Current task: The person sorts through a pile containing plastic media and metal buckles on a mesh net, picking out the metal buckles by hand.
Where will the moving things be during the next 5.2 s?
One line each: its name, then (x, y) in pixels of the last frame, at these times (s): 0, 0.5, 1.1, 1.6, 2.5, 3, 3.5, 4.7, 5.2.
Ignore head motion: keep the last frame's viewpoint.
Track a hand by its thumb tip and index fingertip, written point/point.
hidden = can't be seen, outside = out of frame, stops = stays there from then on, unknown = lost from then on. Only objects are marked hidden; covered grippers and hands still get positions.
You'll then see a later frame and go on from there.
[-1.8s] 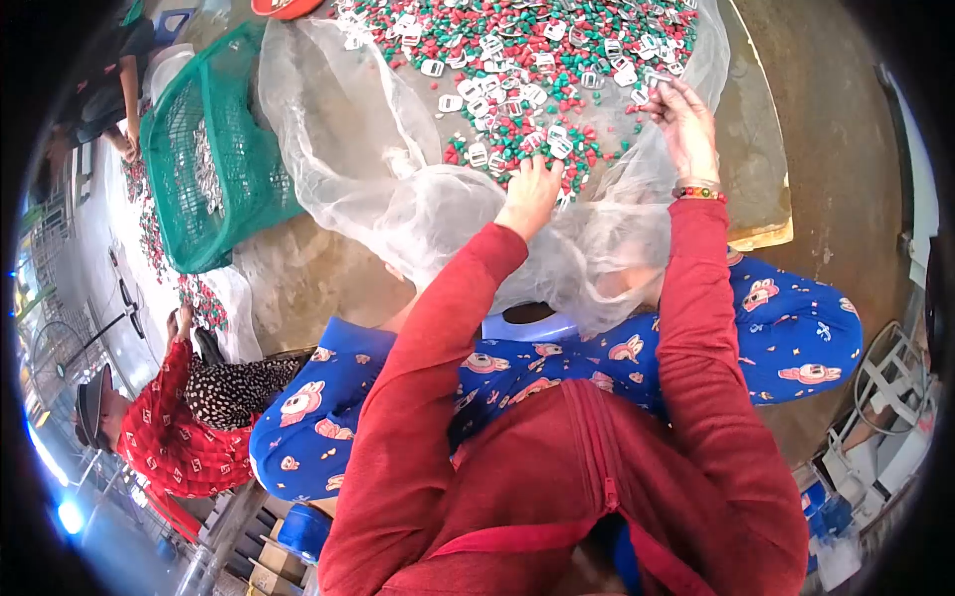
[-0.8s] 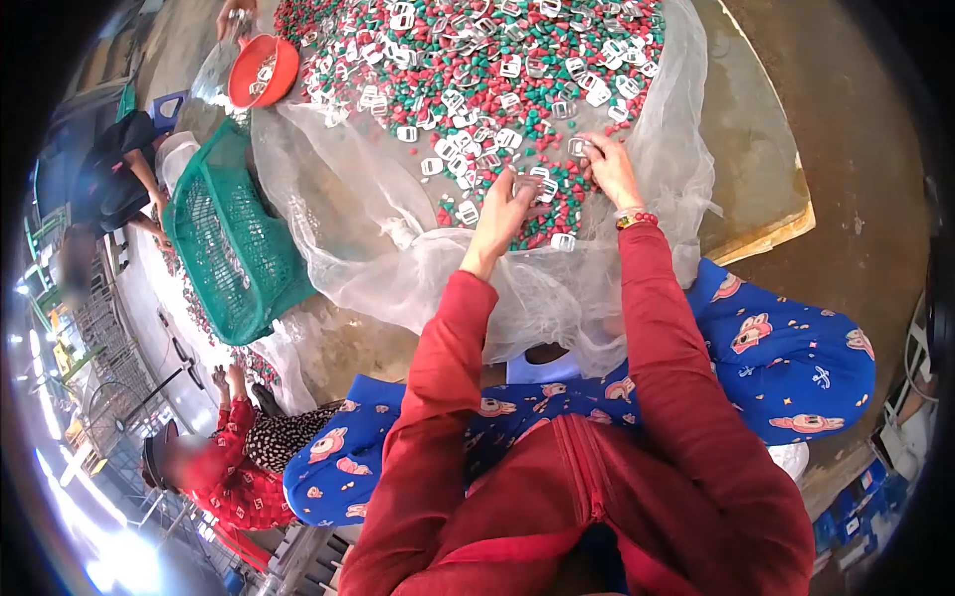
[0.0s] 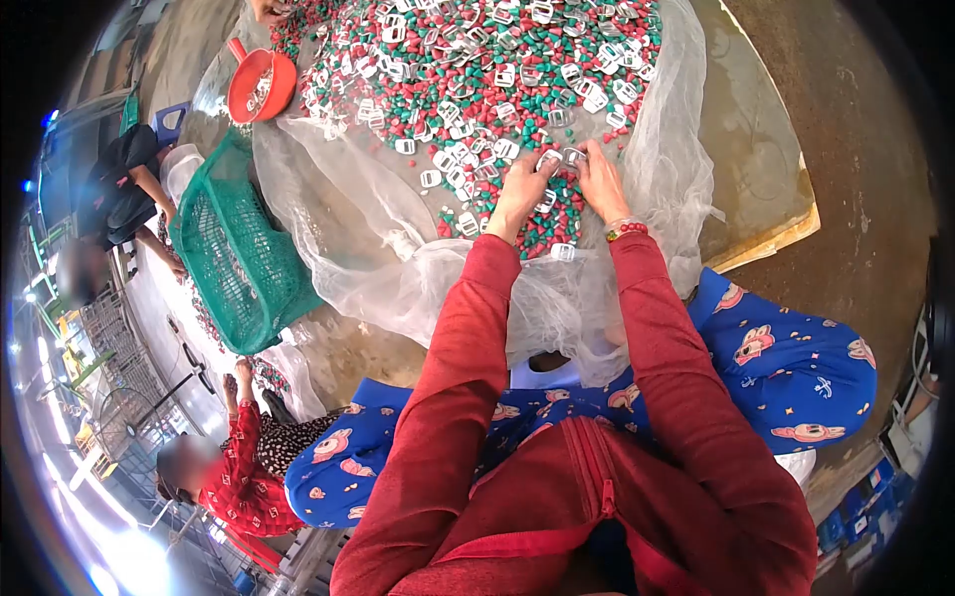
bunch of silver metal buckles: (575, 156) (564, 157) (573, 155) (566, 157) (552, 162) (562, 153) (566, 150) (363, 279) (360, 303)
left hand: (554, 161)/(550, 157) (555, 162)/(547, 160) (557, 171)/(554, 159) (567, 164)/(561, 158) (539, 175)/(528, 172) (556, 169)/(547, 162) (555, 159)/(542, 153) (336, 289)/(339, 279) (332, 305)/(335, 296)
right hand: (581, 160)/(582, 147) (577, 166)/(580, 160) (576, 159)/(578, 156) (572, 161)/(581, 154) (563, 165)/(562, 148) (565, 159)/(568, 150) (566, 149)/(572, 149) (351, 244)/(359, 260) (347, 266)/(352, 285)

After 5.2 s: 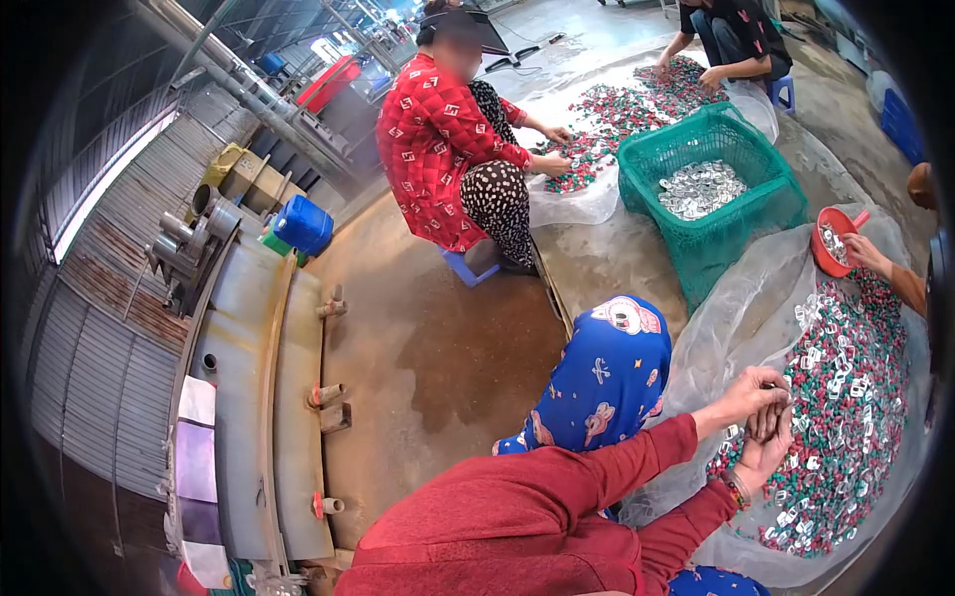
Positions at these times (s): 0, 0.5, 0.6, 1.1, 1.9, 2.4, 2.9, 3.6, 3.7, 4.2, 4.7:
bunch of silver metal buckles: (771, 411) (789, 427) (798, 429) (793, 531) (752, 485) (742, 514) (707, 494) (742, 503) (744, 508) (761, 490) (756, 502)
bunch of silver metal buckles: hidden hidden hidden hidden hidden hidden hidden (751, 429) (751, 429) (731, 437) (780, 434)
left hand: (782, 397)/(782, 397) (797, 408)/(795, 401) (795, 411)/(795, 406) (754, 448)/(754, 437) (721, 455)/(724, 452) (710, 468)/(718, 462) (711, 462)/(722, 454) (763, 422)/(766, 430) (766, 426)/(762, 437) (726, 444)/(726, 431) (795, 434)/(787, 437)
right hand: (792, 405)/(782, 408) (802, 424)/(798, 420) (805, 431)/(801, 420) (803, 535)/(806, 528) (748, 486)/(744, 483) (740, 513)/(748, 507) (700, 496)/(705, 502) (756, 499)/(752, 496) (760, 504)/(757, 499) (760, 486)/(760, 485) (768, 498)/(766, 494)

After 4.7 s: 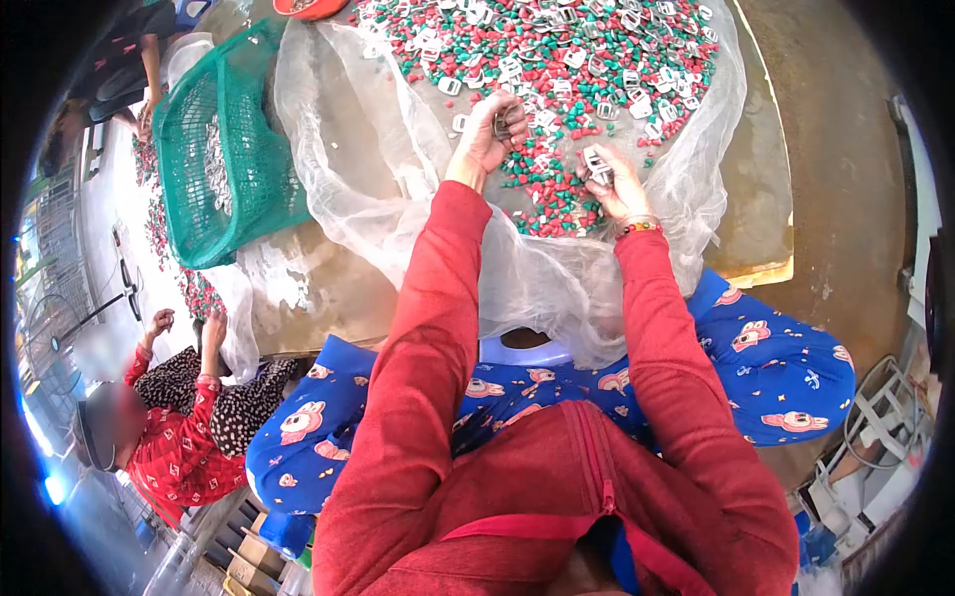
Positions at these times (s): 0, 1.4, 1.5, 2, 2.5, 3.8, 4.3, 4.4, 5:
bunch of silver metal buckles: (598, 167) (557, 166) (558, 166) (583, 142) (536, 155) hidden hidden hidden hidden
bunch of silver metal buckles: (501, 125) (483, 158) (455, 164) (456, 160) (457, 157) (456, 182) hidden hidden hidden
left hand: (509, 99)/(511, 111) (479, 126)/(486, 141) (449, 138)/(463, 148) (490, 176)/(477, 168) (453, 130)/(463, 129) (457, 157)/(474, 141) (203, 167)/(232, 138) (248, 142)/(267, 124) (484, 164)/(472, 162)
right hand: (599, 148)/(594, 147) (547, 147)/(550, 145) (547, 146)/(544, 144) (598, 124)/(582, 119) (538, 168)/(540, 147) (439, 178)/(444, 173) (554, 113)/(570, 84) (566, 136)/(579, 101) (551, 162)/(558, 151)

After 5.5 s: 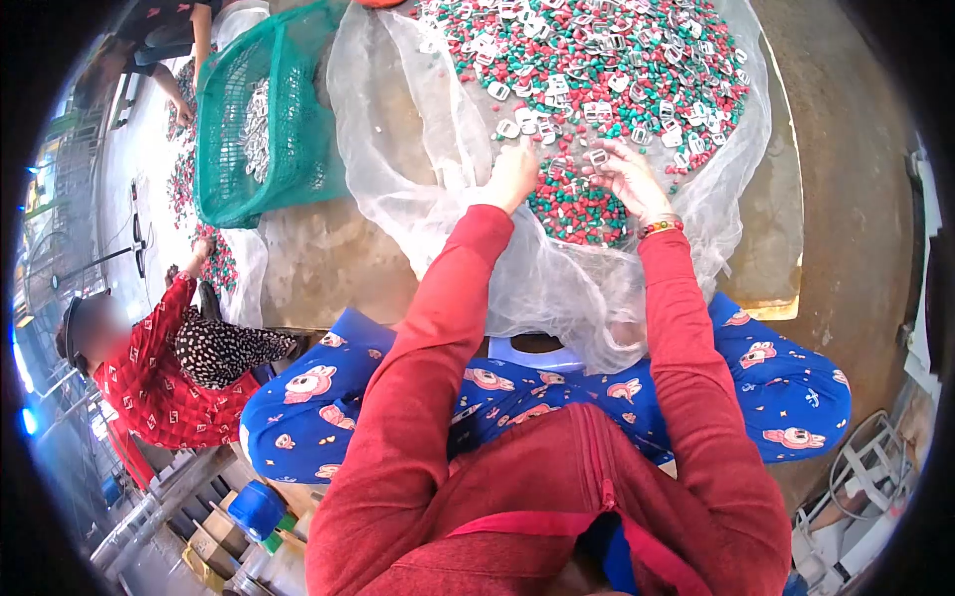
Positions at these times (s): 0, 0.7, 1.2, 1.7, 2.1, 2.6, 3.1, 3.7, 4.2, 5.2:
bunch of silver metal buckles: (597, 158) (593, 153) (590, 149) (577, 126) (581, 140) (586, 159) (602, 150) (508, 173) hidden hidden
bunch of silver metal buckles: hidden (530, 151) (507, 144) (485, 139) (493, 131) (503, 122) (529, 121) hidden hidden hidden
left hand: (528, 156)/(525, 142) (538, 135)/(540, 136) (515, 162)/(496, 147) (489, 130)/(493, 127) (512, 136)/(501, 119) (504, 100)/(508, 99) (538, 129)/(530, 121) (489, 150)/(505, 135) (282, 96)/(302, 82) (539, 157)/(537, 141)
right hand: (603, 160)/(597, 146) (572, 194)/(577, 184) (593, 148)/(594, 153) (573, 107)/(572, 112) (554, 156)/(561, 148) (587, 146)/(576, 139) (619, 131)/(593, 119) (495, 159)/(490, 139) (592, 134)/(611, 87) (574, 163)/(563, 153)

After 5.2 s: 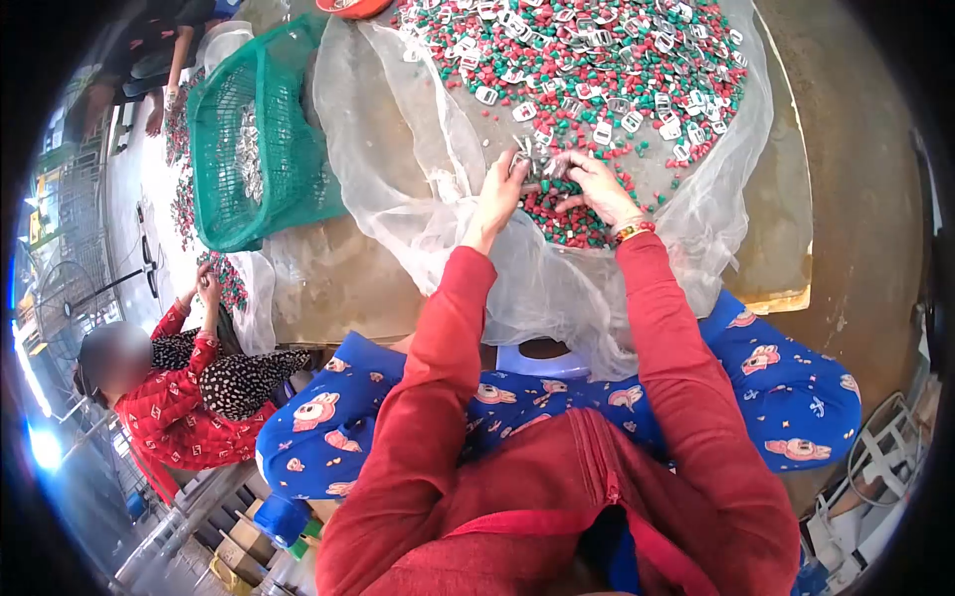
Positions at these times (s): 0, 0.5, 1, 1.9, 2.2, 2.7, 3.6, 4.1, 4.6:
bunch of silver metal buckles: (557, 167) (588, 162) (570, 191) (575, 154) (608, 173) (548, 137) (546, 192) (582, 160) hidden
bunch of silver metal buckles: (522, 161) (519, 163) (474, 154) (506, 174) (493, 162) (481, 152) hidden hidden hidden
left hand: (530, 165)/(527, 147) (526, 168)/(525, 178) (486, 162)/(489, 152) (510, 165)/(507, 173) (507, 151)/(503, 143) (476, 135)/(481, 137) (514, 159)/(512, 151) (498, 155)/(497, 141) (519, 161)/(504, 160)
right hand: (566, 168)/(554, 157) (583, 176)/(585, 139) (566, 191)/(565, 179) (568, 170)/(574, 166) (599, 153)/(600, 149) (547, 141)/(550, 124) (529, 172)/(514, 166) (580, 128)/(567, 124) (563, 238)/(560, 217)

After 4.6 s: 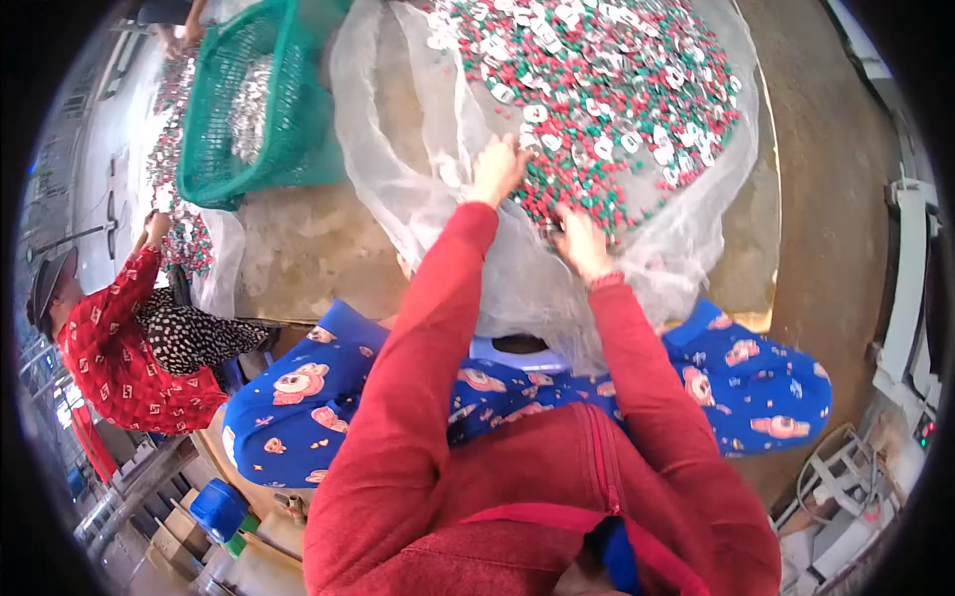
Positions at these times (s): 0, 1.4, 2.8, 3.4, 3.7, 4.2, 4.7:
bunch of silver metal buckles: hidden (536, 139) (606, 159) (640, 163) (645, 171) (732, 210) (646, 208)
bunch of silver metal buckles: hidden (462, 148) hidden hidden hidden hidden (554, 168)
left hand: (529, 155)/(513, 151) (450, 128)/(467, 130) (553, 168)/(540, 165) (565, 149)/(557, 139) (570, 141)/(558, 135) (591, 132)/(585, 133) (557, 139)/(562, 144)
right hand: (559, 232)/(560, 212) (535, 151)/(540, 139) (607, 141)/(593, 131) (640, 144)/(633, 130) (659, 144)/(647, 141) (743, 205)/(738, 194) (652, 197)/(657, 192)

